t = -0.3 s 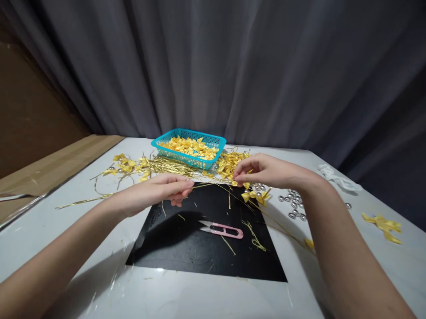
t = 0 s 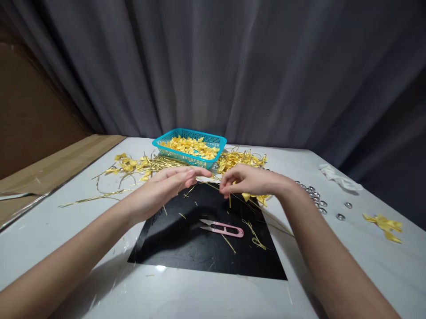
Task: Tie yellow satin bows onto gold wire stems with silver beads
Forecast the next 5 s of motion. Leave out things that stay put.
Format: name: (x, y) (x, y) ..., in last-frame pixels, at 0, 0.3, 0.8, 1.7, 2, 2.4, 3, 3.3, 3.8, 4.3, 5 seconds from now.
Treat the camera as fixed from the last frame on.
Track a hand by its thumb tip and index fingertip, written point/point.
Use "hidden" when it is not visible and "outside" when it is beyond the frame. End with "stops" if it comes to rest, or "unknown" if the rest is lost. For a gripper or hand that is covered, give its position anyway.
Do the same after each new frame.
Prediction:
thin gold wire: (210, 184) (198, 192) (196, 184) (202, 186) (203, 183) (201, 181) (201, 178) (200, 175) (199, 178) (192, 180) (190, 178)
left hand: (197, 172)/(197, 190) (200, 177)/(206, 175) (203, 184)/(203, 167) (202, 186)/(210, 184) (203, 182)/(205, 196) (203, 180)/(204, 192) (198, 174)/(204, 188) (194, 170)/(203, 176) (203, 179)/(204, 189) (195, 177)/(193, 187) (192, 175)/(193, 182)
right hand: (223, 194)/(222, 196) (207, 210)/(202, 212) (200, 182)/(198, 183) (211, 184)/(212, 188) (211, 173)/(213, 179) (204, 183)/(203, 179) (206, 174)/(210, 179) (204, 175)/(210, 183) (199, 178)/(197, 181) (190, 180)/(188, 181) (185, 180)/(194, 184)

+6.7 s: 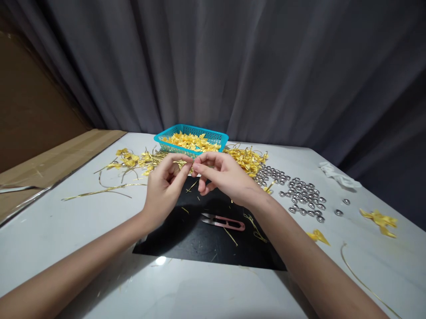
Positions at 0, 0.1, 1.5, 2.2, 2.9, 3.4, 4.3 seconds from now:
thin gold wire: (192, 165) (192, 165) (201, 174) (199, 177) (198, 175) (198, 174) (200, 170)
left hand: (190, 165)/(192, 164) (189, 165)/(192, 164) (206, 174)/(202, 182) (203, 176)/(196, 184) (202, 175)/(197, 182) (200, 175)/(190, 180) (198, 173)/(187, 179)
right hand: (191, 166)/(193, 169) (192, 166)/(193, 169) (205, 173)/(205, 177) (204, 178)/(204, 180) (206, 174)/(200, 178) (201, 174)/(199, 179) (211, 166)/(209, 171)

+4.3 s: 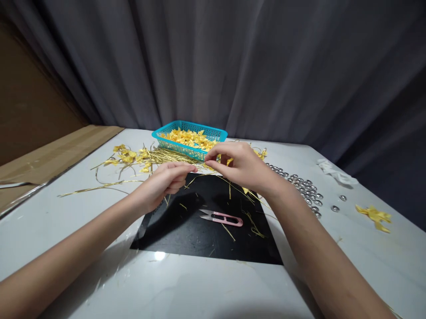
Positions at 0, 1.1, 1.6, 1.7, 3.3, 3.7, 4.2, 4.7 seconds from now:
pink thread snips: (222, 217) (222, 217) (222, 217) (222, 217) (254, 200) (238, 212) (242, 212) (242, 219)
thin gold wire: (198, 166) (200, 167) (203, 175) (204, 175) (215, 181) (217, 186) (220, 190) (227, 200)
left hand: (196, 169)/(185, 175) (198, 170)/(188, 176) (203, 173)/(198, 180) (205, 175)/(203, 179) (215, 181)/(210, 191) (217, 183)/(213, 191) (221, 188)/(218, 197) (228, 198)/(224, 209)
right hand: (209, 161)/(207, 166) (216, 161)/(213, 163) (219, 163)/(216, 166) (218, 164)/(216, 168) (244, 203)/(241, 213) (235, 215)/(241, 220) (235, 212)/(246, 227) (232, 220)/(237, 236)

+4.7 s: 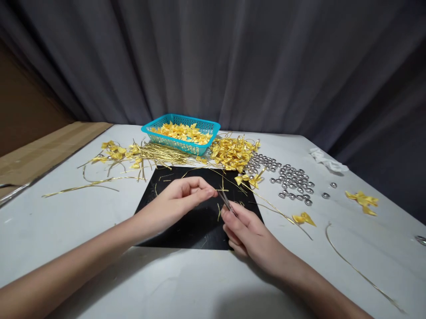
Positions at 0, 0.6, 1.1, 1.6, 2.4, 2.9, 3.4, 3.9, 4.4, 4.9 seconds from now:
pink thread snips: (230, 208) (227, 213) (226, 215) (227, 215) (226, 216) (233, 215) (225, 217) (233, 213) (233, 208) (234, 203)
thin gold wire: (216, 191) (219, 198) (218, 202) (219, 203) (217, 203) (217, 206) (217, 202) (218, 205) (217, 206) (220, 209)
left hand: (216, 189)/(213, 200) (220, 196)/(216, 208) (221, 199)/(213, 212) (222, 201)/(211, 214) (224, 201)/(210, 214) (222, 201)/(209, 215) (219, 200)/(212, 212) (220, 200)/(209, 213) (221, 202)/(215, 219) (224, 204)/(216, 222)
right hand: (219, 210)/(227, 226) (222, 213)/(222, 226) (223, 214)/(229, 233) (224, 214)/(228, 234) (224, 216)/(232, 239) (225, 213)/(232, 232) (219, 217)/(227, 235) (224, 206)/(234, 226) (224, 208)/(236, 206) (220, 207)/(219, 211)

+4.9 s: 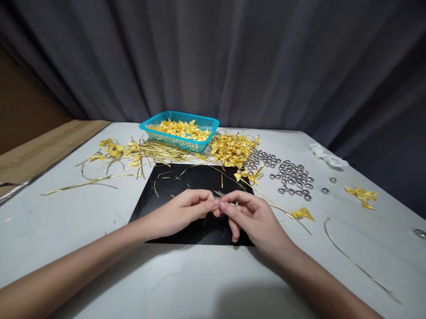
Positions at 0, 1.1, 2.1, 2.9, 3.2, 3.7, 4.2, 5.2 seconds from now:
thin gold wire: (219, 205) (189, 187) (168, 183) stops
yellow satin bow: hidden hidden hidden (164, 208) (165, 208) (164, 208) (164, 195) (150, 197)
left hand: (222, 200)/(215, 218) (152, 190)/(153, 197) (142, 181)/(147, 177) (158, 204)/(160, 208) (156, 207)/(158, 208) (155, 204)/(156, 210) (153, 197)/(154, 203) (154, 196)/(157, 198)
right hand: (219, 203)/(218, 206) (218, 170)/(218, 181) (179, 119)/(180, 123) (168, 204)/(167, 205) (169, 203)/(168, 206) (171, 203)/(171, 207) (167, 190)/(175, 192) (155, 205)/(159, 210)

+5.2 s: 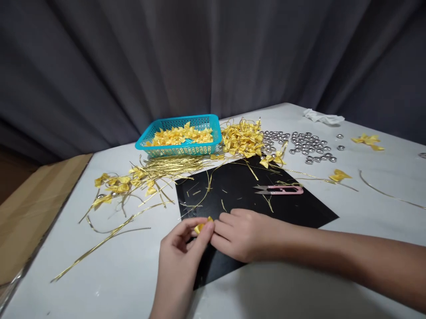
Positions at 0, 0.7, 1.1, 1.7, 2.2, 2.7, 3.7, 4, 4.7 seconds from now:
thin gold wire: (203, 198) (189, 205) (206, 207) (217, 218) (216, 222) (213, 231) (210, 229) (211, 229) (214, 224)
yellow satin bow: (203, 226) (173, 210) (187, 217) (212, 221) (211, 217) (213, 224) (209, 226) (210, 226) (202, 229)
left hand: (212, 224)/(209, 223) (173, 214)/(171, 214) (197, 218)/(197, 210) (213, 231)/(218, 228) (219, 237)/(218, 223) (216, 236)/(222, 231) (210, 232)/(213, 235) (214, 233)/(215, 236) (211, 229)/(213, 233)
right hand: (217, 233)/(217, 235) (197, 201)/(197, 204) (216, 205)/(217, 210) (221, 212)/(225, 218) (217, 218)/(221, 223) (217, 225)/(221, 230) (213, 230)/(215, 231) (217, 229)/(219, 235) (222, 227)/(213, 218)

